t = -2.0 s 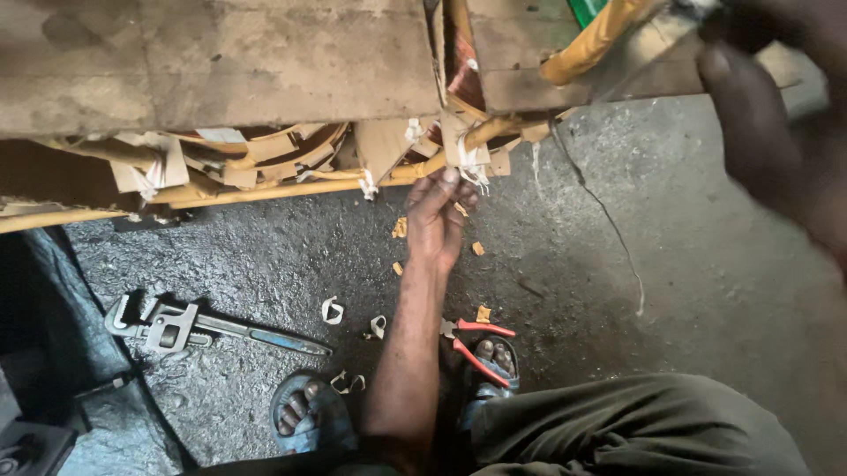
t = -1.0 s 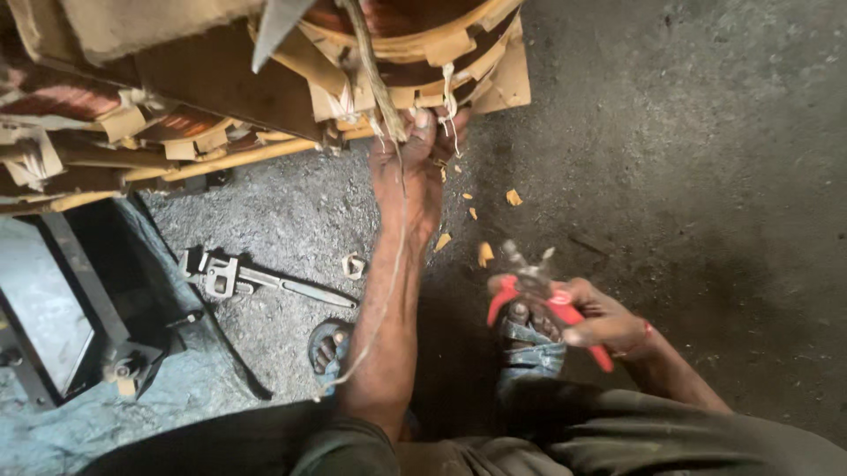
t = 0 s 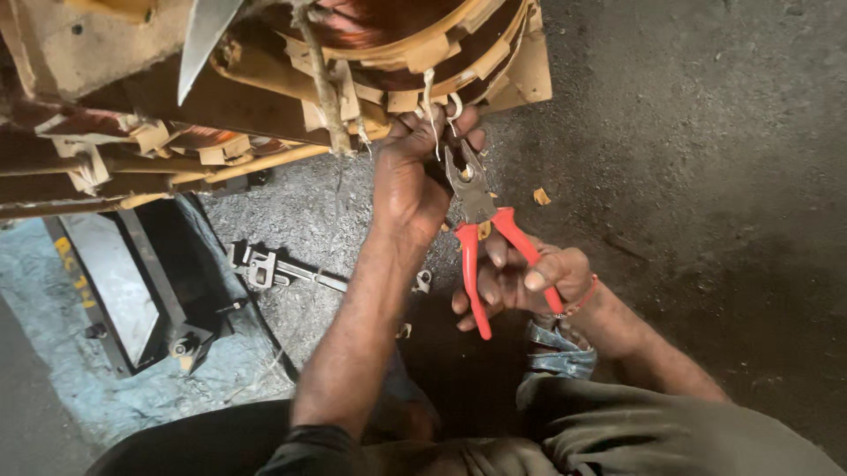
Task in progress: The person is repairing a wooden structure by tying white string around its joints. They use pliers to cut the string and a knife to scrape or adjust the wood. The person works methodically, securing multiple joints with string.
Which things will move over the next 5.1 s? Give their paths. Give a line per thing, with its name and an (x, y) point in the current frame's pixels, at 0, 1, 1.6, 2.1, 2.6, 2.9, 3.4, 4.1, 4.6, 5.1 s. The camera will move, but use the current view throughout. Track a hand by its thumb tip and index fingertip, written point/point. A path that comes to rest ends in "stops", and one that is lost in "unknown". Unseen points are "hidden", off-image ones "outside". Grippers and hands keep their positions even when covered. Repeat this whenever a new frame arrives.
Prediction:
red-handled pliers: (483, 225) (513, 197) (514, 224) (510, 214) (515, 206) (500, 221) (512, 200) (498, 218) (504, 222) (507, 222)
white-wrapped wire ends: (441, 112) (457, 114) (462, 115) (468, 118) (459, 119) (460, 116) (452, 117) (456, 124) (450, 117) (462, 122)
left hand: (432, 114)/(435, 105) (424, 118)/(430, 108) (427, 119)/(431, 111) (428, 119)/(434, 113) (426, 123)/(428, 109) (423, 118)/(429, 110) (422, 120)/(426, 110) (420, 121)/(422, 114) (419, 122)/(422, 114) (423, 127)/(420, 123)
right hand: (535, 280)/(505, 258) (519, 264)/(516, 237) (564, 261)/(547, 263) (552, 248)/(528, 252) (521, 269)/(519, 248) (548, 274)/(528, 270) (519, 258)/(516, 244) (545, 260)/(522, 265) (523, 281)/(510, 262) (574, 265)/(548, 265)

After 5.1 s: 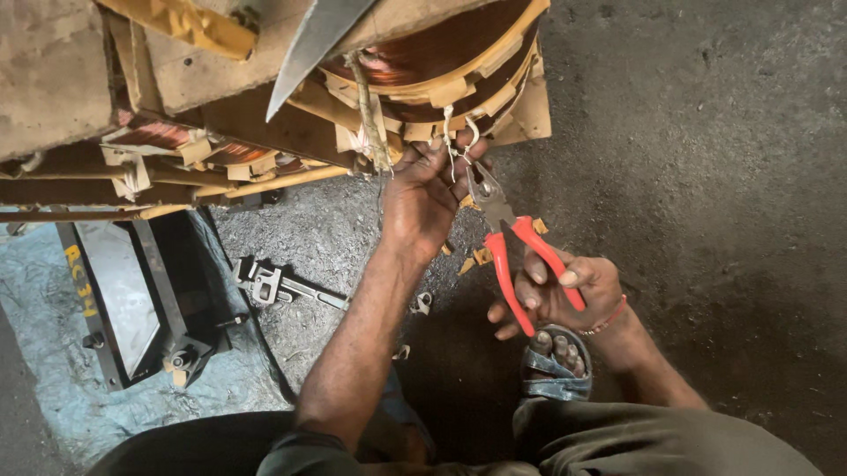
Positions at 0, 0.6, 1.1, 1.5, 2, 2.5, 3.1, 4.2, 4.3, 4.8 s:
red-handled pliers: (507, 234) (520, 223) (498, 239) (501, 236) (501, 251) (502, 237) (540, 241) (514, 232) (512, 242) (500, 242)
right hand: (573, 279)/(547, 278) (533, 288)/(533, 269) (556, 296)/(538, 292) (536, 294)/(521, 290) (546, 316)/(530, 304) (558, 287)/(537, 289) (554, 306)/(549, 288) (530, 302)/(532, 288) (539, 316)/(533, 302) (569, 295)/(554, 295)

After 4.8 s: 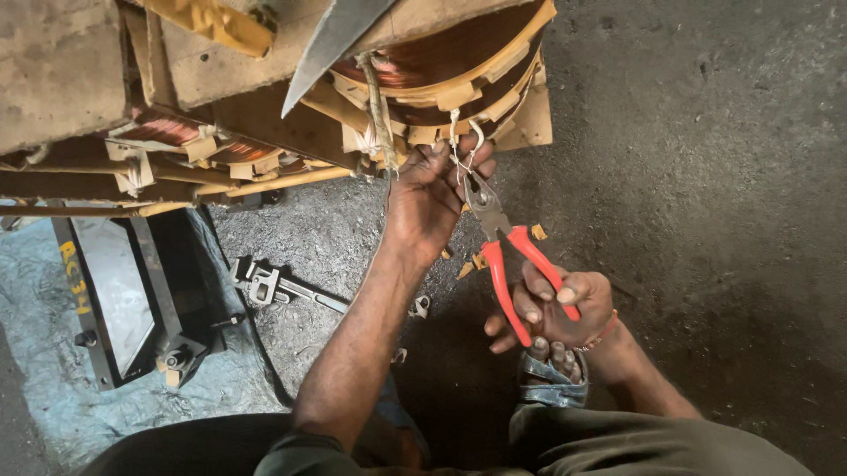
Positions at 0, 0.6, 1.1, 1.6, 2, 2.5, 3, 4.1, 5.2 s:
red-handled pliers: (503, 242) (521, 233) (502, 249) (502, 245) (516, 247) (492, 324) (508, 333) stops
black-handled knife: (335, 34) (335, 34) (335, 34) (335, 34) (335, 34) (335, 34) (335, 34) (375, 283) (476, 330)
white-wrapped wire ends: (464, 145) (472, 148) (471, 146) (467, 146) (466, 147) (436, 128) stops
left hand: (439, 149)/(447, 143) (444, 149)/(449, 146) (441, 148)/(446, 146) (437, 148)/(454, 141) (440, 152)/(445, 150) (394, 160)/(426, 162) (465, 150)/(480, 143) (434, 163)/(440, 163) (400, 165)/(409, 172)
right hand: (570, 296)/(555, 296) (539, 302)/(543, 289) (565, 311)/(547, 307) (567, 303)/(548, 302) (552, 323)/(543, 311) (516, 378)/(520, 362) (553, 359)/(544, 344) (525, 224)/(506, 209) (562, 337)/(550, 319)

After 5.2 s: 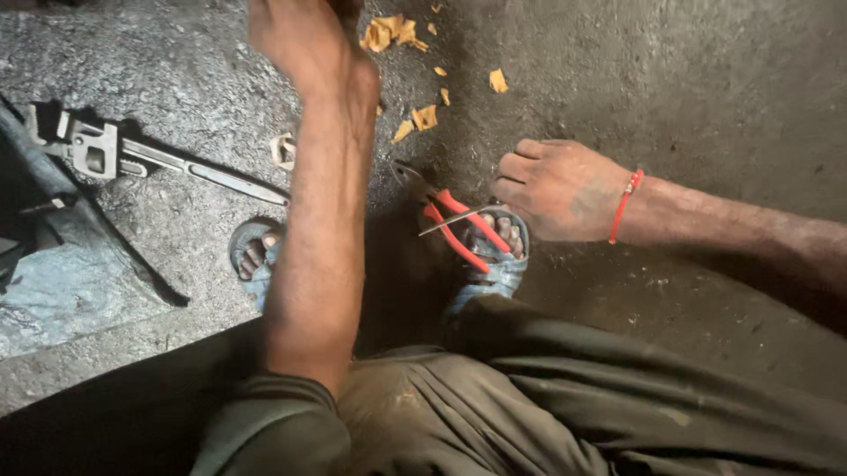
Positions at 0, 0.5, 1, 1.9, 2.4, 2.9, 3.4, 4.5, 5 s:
black-handled knife: (461, 218) (476, 195) (474, 194) (450, 209) (462, 216) (459, 216) (452, 221) (437, 209) (456, 209)
left hand: outside outside outside outside outside outside outside (363, 46)/outside unknown
right hand: (524, 213)/(512, 195) (532, 193)/(537, 180) (529, 194)/(534, 180) (491, 206)/(482, 187) (498, 210)/(481, 192) (491, 211)/(479, 192) (495, 213)/(474, 192) (487, 184)/(469, 166) (508, 172)/(498, 159)

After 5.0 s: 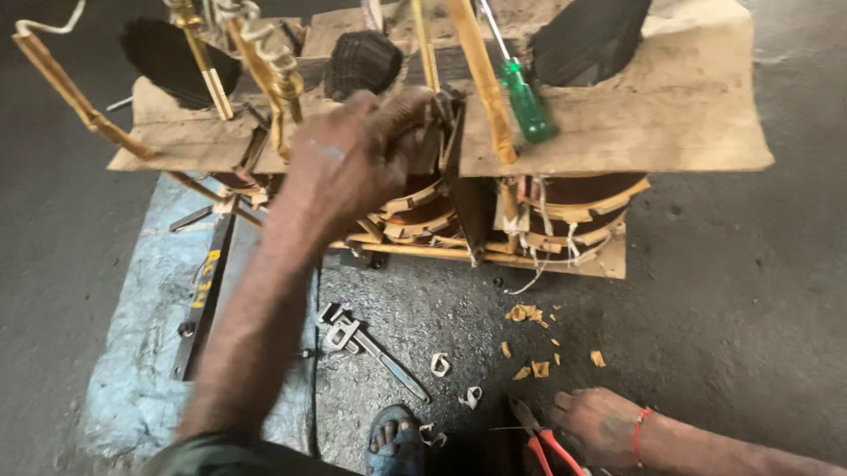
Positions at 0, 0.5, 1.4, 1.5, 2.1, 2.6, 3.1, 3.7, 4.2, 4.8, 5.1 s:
black-handled knife: (519, 428) hidden hidden hidden (597, 455) (671, 370) (687, 339) (666, 329) (663, 328) (647, 327) (642, 327)
small brown cardboard piece: (401, 114) (289, 318) outside (212, 474) (286, 427) hidden hidden hidden hidden hidden hidden
right hand: (571, 439)/(566, 427) outside outside outside outside/(623, 470) (707, 399)/(677, 372) (719, 363)/(694, 336) (709, 354)/(670, 324) (702, 344)/(694, 335) (704, 341)/(669, 329) (698, 346)/(657, 333)

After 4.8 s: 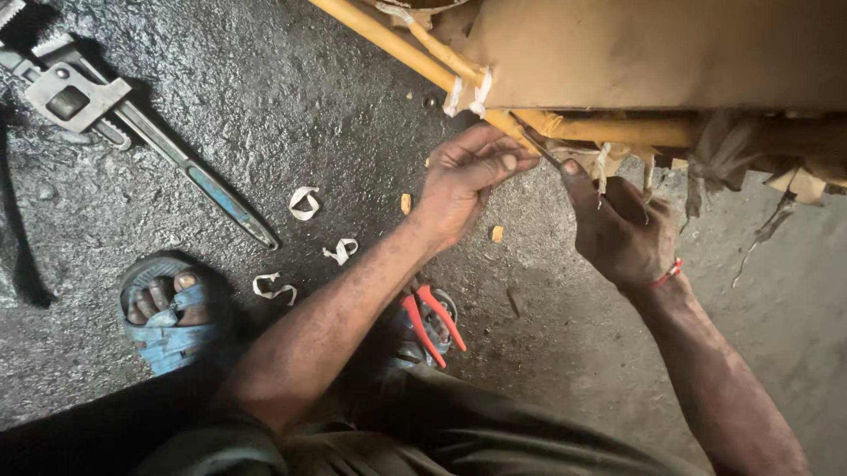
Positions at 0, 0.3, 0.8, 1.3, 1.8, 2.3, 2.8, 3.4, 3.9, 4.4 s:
black-handled knife: (543, 149) (541, 151) (547, 143) (542, 155) (531, 129) (533, 171) (545, 147) (544, 166) (549, 160) (544, 167)
left hand: (510, 161)/(522, 140) (507, 148)/(523, 140) (505, 151)/(520, 140) (506, 149)/(521, 144) (505, 146)/(524, 136) (497, 148)/(514, 137) (500, 146)/(515, 141) (500, 156)/(513, 149) (493, 150)/(509, 134) (491, 147)/(507, 140)
right hand: (586, 190)/(572, 169) (583, 196)/(560, 170) (588, 192)/(570, 176) (590, 199)/(567, 175) (575, 174)/(553, 147) (569, 181)/(552, 142) (557, 189)/(537, 160) (570, 200)/(549, 177) (557, 205)/(541, 172) (562, 205)/(547, 178)

